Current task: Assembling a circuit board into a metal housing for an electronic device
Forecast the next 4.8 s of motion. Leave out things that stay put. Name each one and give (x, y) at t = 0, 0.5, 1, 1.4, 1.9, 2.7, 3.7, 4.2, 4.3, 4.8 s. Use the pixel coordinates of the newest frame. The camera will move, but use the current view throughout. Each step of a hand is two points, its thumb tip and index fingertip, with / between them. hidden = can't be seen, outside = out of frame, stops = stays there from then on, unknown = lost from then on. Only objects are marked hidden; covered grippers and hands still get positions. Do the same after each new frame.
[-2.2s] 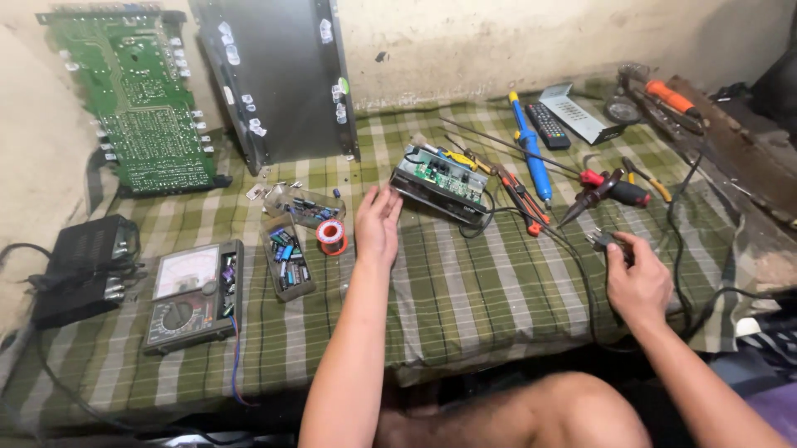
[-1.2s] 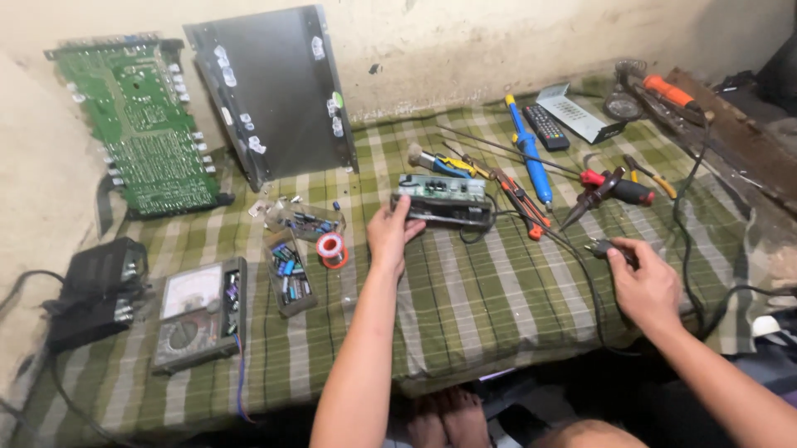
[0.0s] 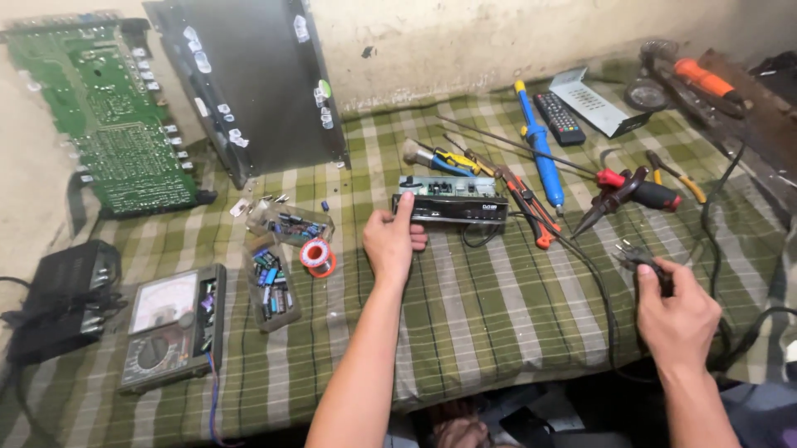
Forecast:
black power plug with cord: (635, 258) outside outside outside outside outside hidden hidden hidden hidden
right hand: (647, 272)/(662, 265) outside outside outside outside outside (509, 206)/(511, 203) (507, 217)/(512, 203) (506, 217)/(512, 203) (501, 222)/(509, 205)

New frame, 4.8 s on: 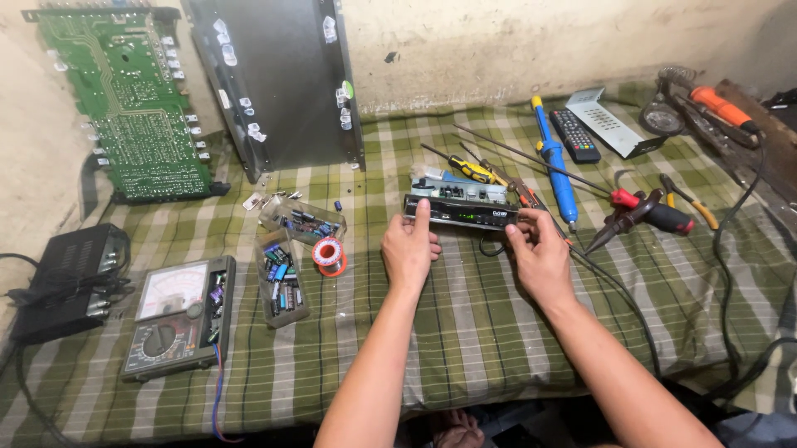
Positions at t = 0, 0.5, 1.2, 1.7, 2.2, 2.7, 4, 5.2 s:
right hand: (512, 230)/(520, 214) (499, 243)/(508, 228) (501, 237)/(509, 224) (502, 234)/(508, 221) (503, 231)/(511, 216) (512, 201)/(515, 186) (489, 209)/(513, 198) (484, 210)/(514, 199)

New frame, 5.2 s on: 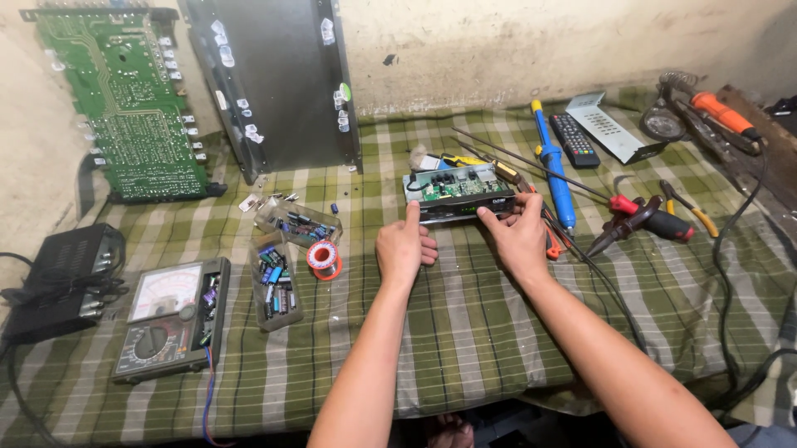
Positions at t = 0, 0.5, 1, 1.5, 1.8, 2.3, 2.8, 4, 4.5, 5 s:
open set-top box with green circuit board: (458, 194) (458, 195) (458, 195) (458, 196) (455, 195) (452, 194) (451, 194) (452, 195) (452, 196) (440, 202)
left hand: (415, 206)/(427, 236) (414, 206)/(427, 236) (413, 205)/(426, 235) (413, 206)/(427, 235) (426, 216)/(424, 230) (429, 214)/(414, 225) (428, 213)/(414, 224) (428, 213)/(411, 223) (428, 216)/(406, 222) (405, 202)/(394, 217)
right hand: (481, 211)/(511, 200) (482, 212)/(512, 199) (488, 211)/(511, 197) (488, 210)/(512, 198) (492, 208)/(510, 197) (490, 210)/(508, 200) (490, 210)/(508, 200) (490, 212)/(508, 202) (489, 211)/(509, 204) (489, 213)/(497, 217)

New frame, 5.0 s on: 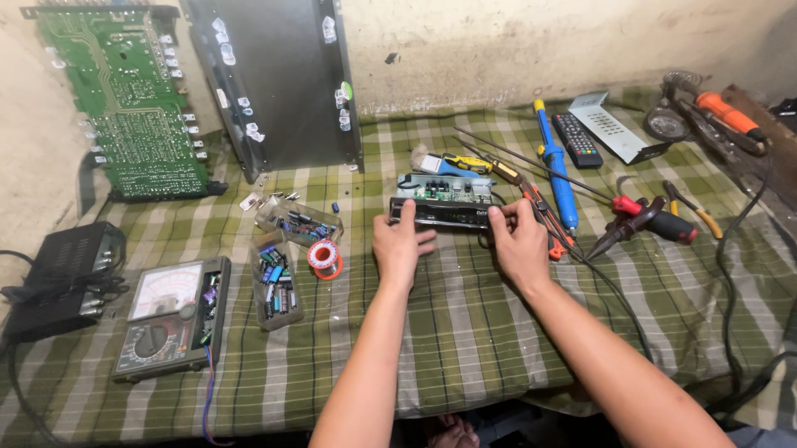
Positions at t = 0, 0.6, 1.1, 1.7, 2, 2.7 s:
open set-top box with green circuit board: (443, 202) (444, 187) (452, 187) (464, 195) (461, 196) (448, 221)
left hand: (408, 201)/(397, 217) (410, 203)/(399, 194) (425, 206)/(411, 198) (440, 215)/(425, 205) (437, 214)/(423, 204) (400, 200)/(406, 201)
right hand: (492, 212)/(500, 216) (489, 222)/(498, 215) (486, 219)/(502, 209) (466, 239)/(464, 224) (463, 240)/(467, 222) (503, 218)/(484, 214)

